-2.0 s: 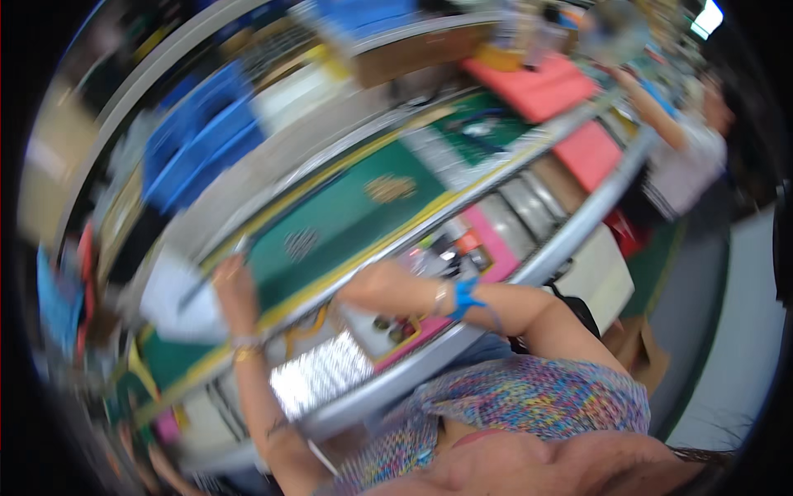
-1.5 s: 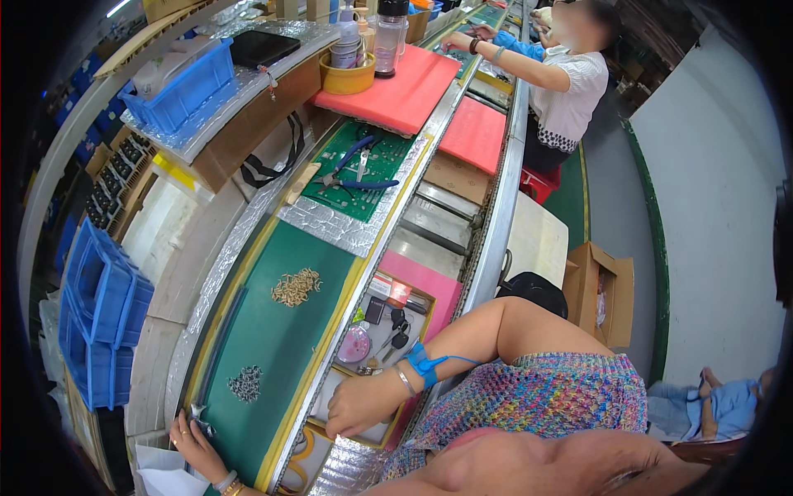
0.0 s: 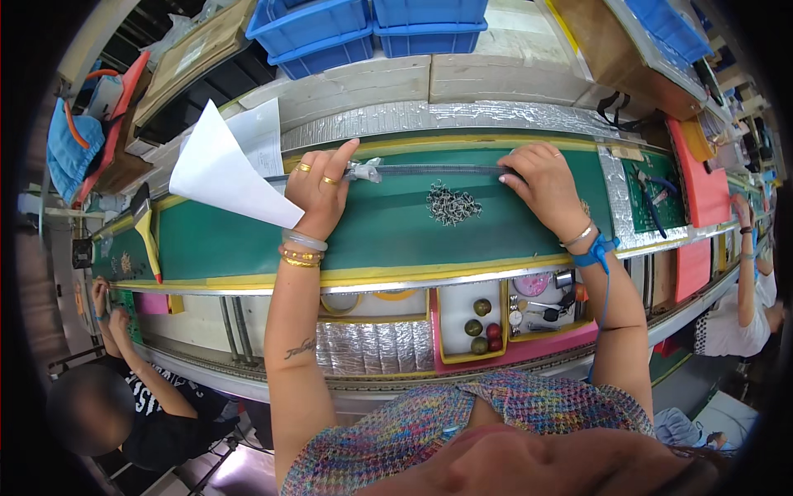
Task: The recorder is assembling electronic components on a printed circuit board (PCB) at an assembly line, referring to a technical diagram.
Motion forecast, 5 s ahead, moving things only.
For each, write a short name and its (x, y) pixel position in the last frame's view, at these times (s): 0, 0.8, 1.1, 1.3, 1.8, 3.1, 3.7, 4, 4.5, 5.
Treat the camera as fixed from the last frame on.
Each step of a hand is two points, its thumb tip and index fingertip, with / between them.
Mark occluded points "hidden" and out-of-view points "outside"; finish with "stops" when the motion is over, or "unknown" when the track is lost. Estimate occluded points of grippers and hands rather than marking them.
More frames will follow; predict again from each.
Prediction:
long IC tube with small bag tied on: (369, 170) (379, 171) (375, 176) (381, 171) (380, 172) (377, 174) (392, 186) (395, 185) (378, 181) (378, 179)
white paper technical diagram: (233, 167) (233, 167) (233, 167) (233, 167) (233, 167) (238, 223) (237, 233) (243, 226) (249, 208) (258, 231)
left hand: (345, 176)/(358, 139) (357, 186)/(355, 169) (357, 186)/(355, 169) (358, 186)/(357, 169) (358, 186)/(355, 170) (297, 279)/(257, 253) (305, 291)/(279, 257) (312, 286)/(288, 248) (299, 283)/(285, 246) (297, 285)/(282, 249)
right hand: (506, 182)/(507, 158) (509, 166)/(516, 150) unknown

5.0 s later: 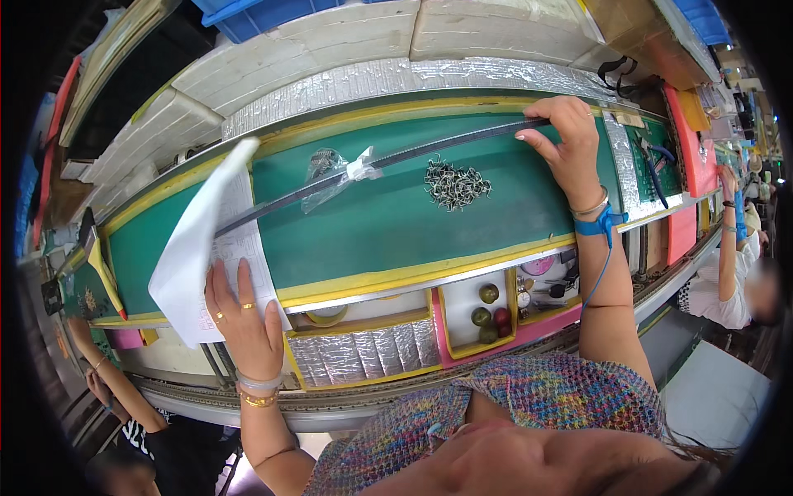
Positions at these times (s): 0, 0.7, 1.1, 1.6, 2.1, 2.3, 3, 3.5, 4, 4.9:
long IC tube with small bag tied on: (361, 169) (368, 167) (372, 166) (374, 161) (389, 151) (379, 149) (365, 154) stops
white paper technical diagram: (213, 248) (210, 250) (216, 247) (213, 245) (205, 234) (195, 223) (205, 155) (210, 173) (239, 200) (210, 192)
left hand: (270, 303)/(245, 263) (271, 301)/(243, 263) (267, 303)/(243, 262) (264, 300)/(237, 261) (236, 272)/(218, 235) (225, 251)/(207, 219) (208, 194)/(164, 179) (209, 218)/(176, 198) (238, 207)/(202, 194) (202, 214)/(175, 206)
right hand: (518, 136)/(533, 116) (518, 137)/(536, 117) (518, 139)/(535, 119) (517, 137)/(532, 117) (484, 130)/(498, 115) (472, 125)/(485, 113) (557, 236)/(565, 209) (715, 257)/(710, 245) (599, 219)/(593, 200) (532, 180)/(536, 153)

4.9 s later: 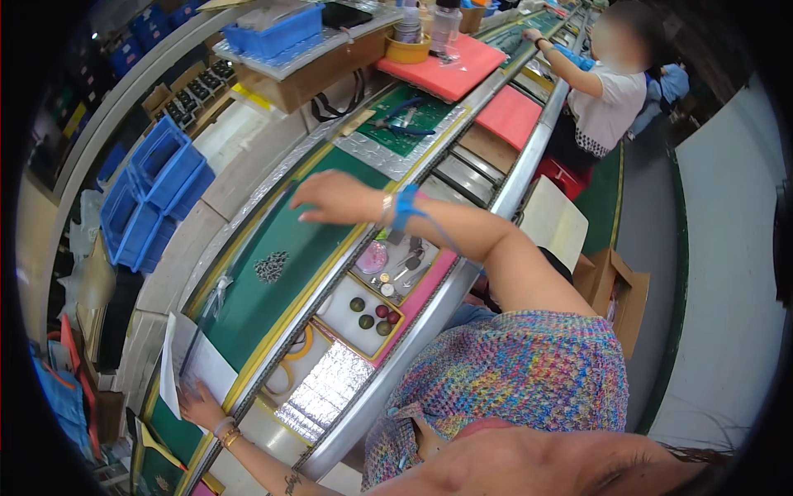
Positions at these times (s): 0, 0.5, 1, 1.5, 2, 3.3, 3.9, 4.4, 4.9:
small clear plastic bag: (445, 57) (445, 57) (444, 62) (448, 57) (447, 52) (405, 319) (403, 313) (402, 312) (367, 309)
left hand: (196, 381)/(177, 385) (205, 399)/(193, 400) (235, 395)/(223, 389) (272, 340)/(264, 329) (314, 309)/(307, 301) (385, 331)/(392, 333) (400, 328)/(400, 333) (397, 329)/(398, 339) (353, 325)/(353, 322)
right hand: (304, 223)/(296, 208) (451, 82)/(457, 73) (448, 64)/(451, 67) (446, 59)/(454, 60) (446, 64)/(453, 59) (419, 302)/(417, 307) (411, 354)/(416, 331) (413, 319)/(420, 335) (367, 271)/(351, 298)

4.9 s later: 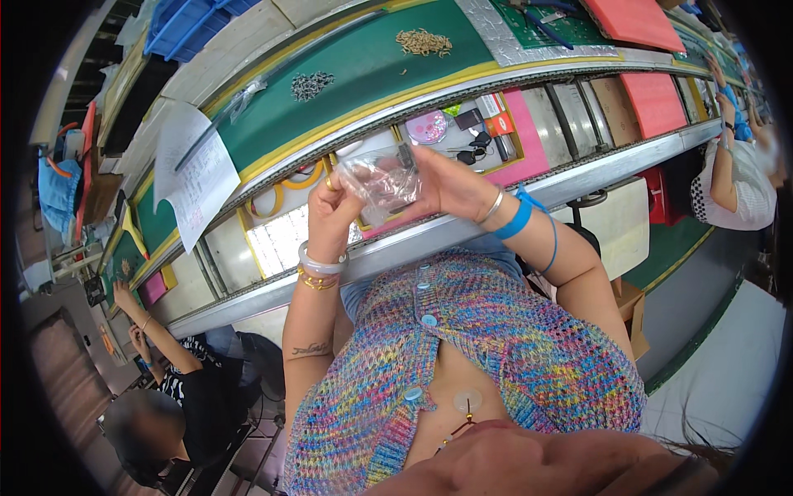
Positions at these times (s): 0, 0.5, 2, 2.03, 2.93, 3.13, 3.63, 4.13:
small clear plastic bag: (382, 184) (370, 67) (660, 278) (653, 294) hidden hidden hidden hidden
small black IC chip: hidden hidden (294, 79) (301, 79) (378, 204) (373, 210) (369, 230) (367, 236)
left hand: (361, 190)/(362, 187) (342, 93)/(327, 73) (310, 80)/(306, 73) (306, 80)/(302, 72) (378, 209)/(373, 193) (371, 218)/(365, 205) (369, 238)/(357, 228) (370, 244)/(358, 233)
right hand: (413, 141)/(380, 158) (371, 30)/(372, 43) (684, 270)/(668, 267) (676, 291)/(663, 286) (591, 239)/(597, 236) (607, 211)/(613, 208) (378, 240)/(376, 225) (371, 244)/(368, 226)

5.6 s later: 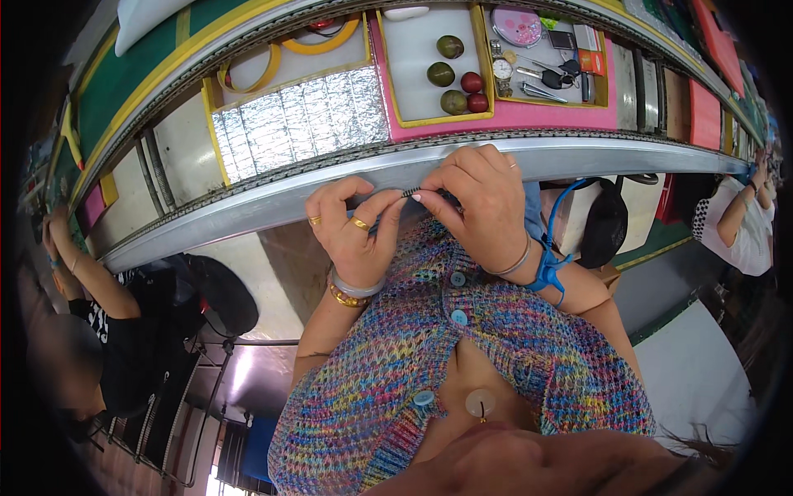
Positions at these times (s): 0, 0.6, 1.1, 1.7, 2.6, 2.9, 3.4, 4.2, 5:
small black IC chip: (410, 193) (411, 193) (406, 197) (412, 195) (403, 193) (403, 192) (404, 186) outside outside
small black IC chip: hidden hidden hidden hidden hidden hidden hidden outside (412, 185)
left hand: (401, 202)/(395, 194) (402, 203)/(396, 197) (398, 209)/(389, 203) (409, 202)/(399, 194) (396, 201)/(389, 195) (396, 201)/(387, 195) (386, 189)/(373, 185) outside (400, 200)/(392, 191)
right hand: (427, 199)/(438, 190) (428, 201)/(441, 193) (425, 214)/(433, 185) (425, 201)/(414, 182) (419, 197)/(431, 188) (420, 197)/(432, 190) (431, 175)/(443, 155) outside (427, 196)/(426, 175)

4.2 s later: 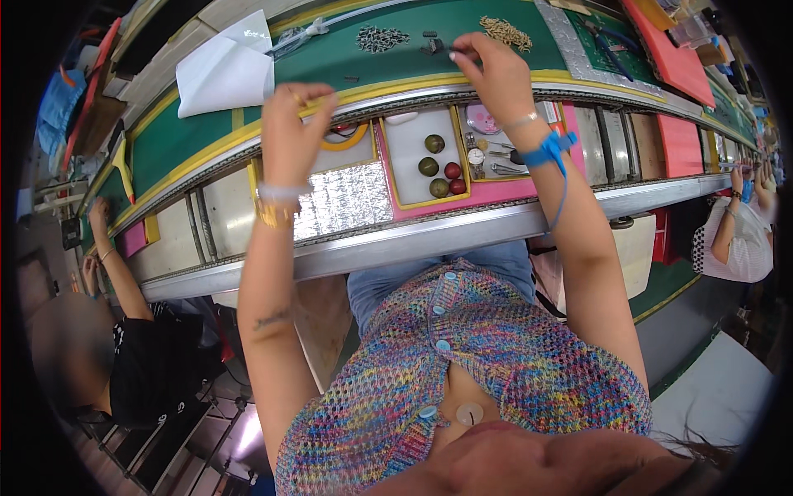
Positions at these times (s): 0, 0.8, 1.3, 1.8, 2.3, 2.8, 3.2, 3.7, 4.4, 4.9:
small black IC chip: (451, 51) (404, 250) (396, 251) (396, 251) (400, 271) (399, 257) (395, 251) (392, 254) (385, 238) (331, 79)
left hand: (340, 106)/(330, 98) (400, 262)/(393, 255) (397, 263)/(390, 255) (396, 261)/(391, 257) (400, 275)/(392, 268) (401, 265)/(392, 255) (396, 262)/(388, 256) (394, 263)/(386, 259) (377, 239)/(367, 237) (326, 77)/(313, 86)
right hand: (454, 63)/(456, 52) (419, 259)/(415, 241) (413, 255)/(420, 247) (414, 258)/(423, 250) (401, 285)/(403, 257) (413, 260)/(388, 238) (417, 259)/(419, 244) (410, 257)/(416, 249) (417, 243)/(424, 229) (467, 93)/(471, 82)

